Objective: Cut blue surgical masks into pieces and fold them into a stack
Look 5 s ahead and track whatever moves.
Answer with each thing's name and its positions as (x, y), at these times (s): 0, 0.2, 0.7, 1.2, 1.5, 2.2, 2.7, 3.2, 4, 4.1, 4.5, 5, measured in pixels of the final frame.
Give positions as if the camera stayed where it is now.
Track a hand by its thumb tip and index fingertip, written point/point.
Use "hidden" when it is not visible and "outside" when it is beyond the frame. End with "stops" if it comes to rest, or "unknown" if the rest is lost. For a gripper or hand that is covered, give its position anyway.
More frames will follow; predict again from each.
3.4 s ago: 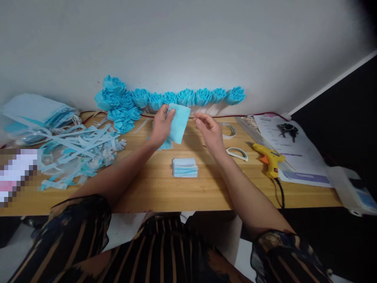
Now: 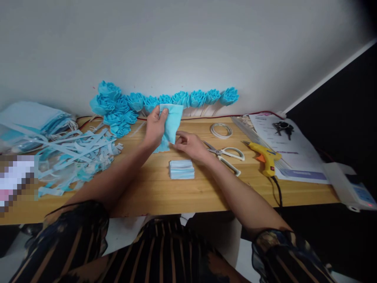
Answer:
folded blue mask piece: (171, 122) (179, 131) (186, 136) (197, 127) (196, 127) (197, 125) (197, 127) (197, 127) (190, 135) (190, 135) (192, 120) (186, 120)
left hand: (170, 108)/(169, 115) (179, 117)/(175, 123) (186, 128)/(185, 130) (187, 129)/(181, 131) (186, 131)/(181, 131) (186, 128)/(179, 128) (186, 130)/(178, 129) (186, 132)/(179, 130) (194, 128)/(194, 124) (195, 128)/(193, 126) (193, 112)/(189, 113) (182, 107)/(180, 116)
right hand: (176, 143)/(172, 134) (190, 124)/(185, 119) (194, 119)/(195, 122) (214, 109)/(213, 114) (213, 110)/(211, 113) (214, 109)/(210, 114) (215, 109)/(211, 114) (213, 110)/(209, 115) (196, 121)/(192, 121) (195, 121)/(192, 122) (188, 124)/(192, 113) (175, 136)/(178, 130)

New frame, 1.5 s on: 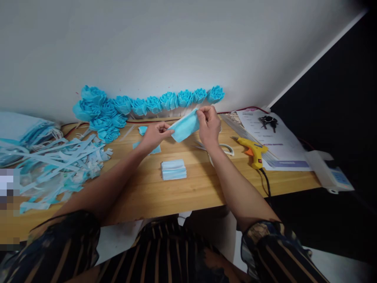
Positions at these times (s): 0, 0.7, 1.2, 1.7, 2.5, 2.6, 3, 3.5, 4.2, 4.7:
folded blue mask piece: (185, 127) (185, 125) (186, 126) (186, 127) (179, 135) (179, 135) (180, 120) (175, 120) (180, 136) (191, 122)
left hand: (175, 131)/(170, 132) (175, 129)/(168, 129) (174, 130)/(168, 130) (175, 133)/(168, 131) (182, 128)/(182, 124) (183, 128)/(182, 126) (179, 113)/(177, 114) (169, 108)/(168, 117) (184, 125)/(178, 129) (181, 125)/(173, 128)
right hand: (199, 109)/(198, 112) (200, 108)/(197, 113) (201, 108)/(198, 113) (198, 109)/(196, 114) (183, 121)/(180, 121) (183, 121)/(180, 122) (176, 124)/(180, 113) (165, 137)/(168, 131) (183, 116)/(185, 125) (206, 105)/(204, 114)

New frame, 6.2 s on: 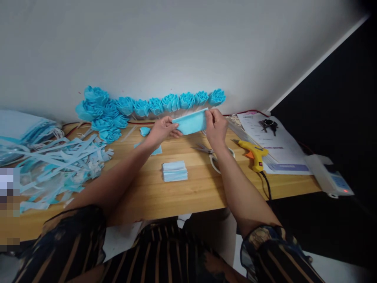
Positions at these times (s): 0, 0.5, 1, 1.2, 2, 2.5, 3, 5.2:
folded blue mask piece: (191, 123) (191, 123) (192, 123) (191, 125) (176, 127) (173, 122) (170, 123) hidden
white-handled scissors: (214, 154) (214, 154) (214, 154) (214, 154) (214, 154) (214, 154) (214, 154) (198, 137)
left hand: (183, 124)/(174, 124) (183, 123)/(174, 124) (182, 125)/(173, 126) (181, 127)/(174, 128) (185, 121)/(180, 121) (182, 114)/(176, 114) (174, 113)/(172, 118) unknown
right hand: (208, 109)/(206, 118) (209, 109)/(207, 119) (210, 109)/(207, 118) (208, 110)/(204, 118) (191, 116)/(184, 122) (176, 133)/(186, 141) (163, 141)/(174, 150) (200, 141)/(191, 134)

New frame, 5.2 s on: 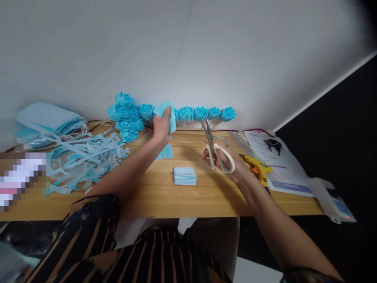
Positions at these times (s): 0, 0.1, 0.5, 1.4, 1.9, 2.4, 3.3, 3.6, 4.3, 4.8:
folded blue mask piece: hidden (165, 114) (161, 116) (170, 121) (175, 123) stops
white-handled scissors: (212, 147) (208, 144) (192, 146) stops
right hand: (215, 150)/(204, 143) (214, 142)/(196, 142) (198, 143)/(182, 150) (194, 145)/(180, 150) (197, 141)/(181, 147) (197, 141)/(183, 147) (194, 144)/(181, 148) (196, 141)/(180, 147) stops

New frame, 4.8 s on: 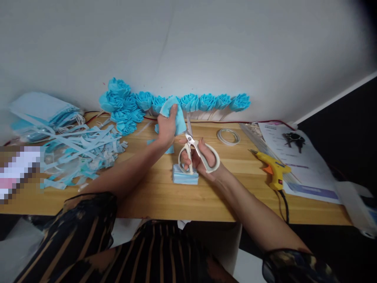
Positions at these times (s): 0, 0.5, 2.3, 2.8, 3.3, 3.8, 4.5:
folded blue mask piece: (175, 115) (180, 118) (174, 115) (179, 120) stops
left hand: (176, 102)/(175, 103) (181, 107)/(181, 110) (174, 106)/(176, 104) (181, 108)/(181, 107) (182, 107)/(182, 108) (178, 108)/(181, 108) (178, 109)/(181, 110)
right hand: (199, 136)/(179, 144) (201, 133)/(182, 139) (200, 136)/(186, 147) (201, 135)/(190, 144) (202, 134)/(191, 145) stops

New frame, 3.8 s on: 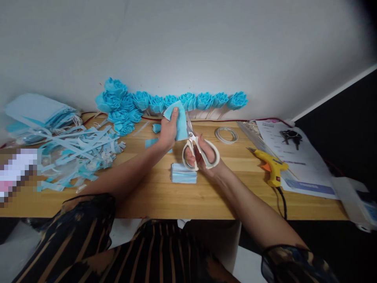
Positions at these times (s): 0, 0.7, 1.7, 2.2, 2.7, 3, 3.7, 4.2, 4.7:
left hand: (175, 107)/(178, 108) (175, 108)/(179, 110) (178, 110)/(181, 111) (178, 111)/(181, 114) (179, 110)/(181, 115) (178, 111)/(181, 114) (179, 108)/(180, 109) stops
right hand: (199, 133)/(188, 145) (198, 134)/(189, 146) (197, 133)/(189, 148) (199, 132)/(186, 140) (198, 134)/(186, 128) (197, 135)/(185, 128) (199, 134)/(184, 135) (198, 133)/(187, 140) (197, 134)/(184, 138)

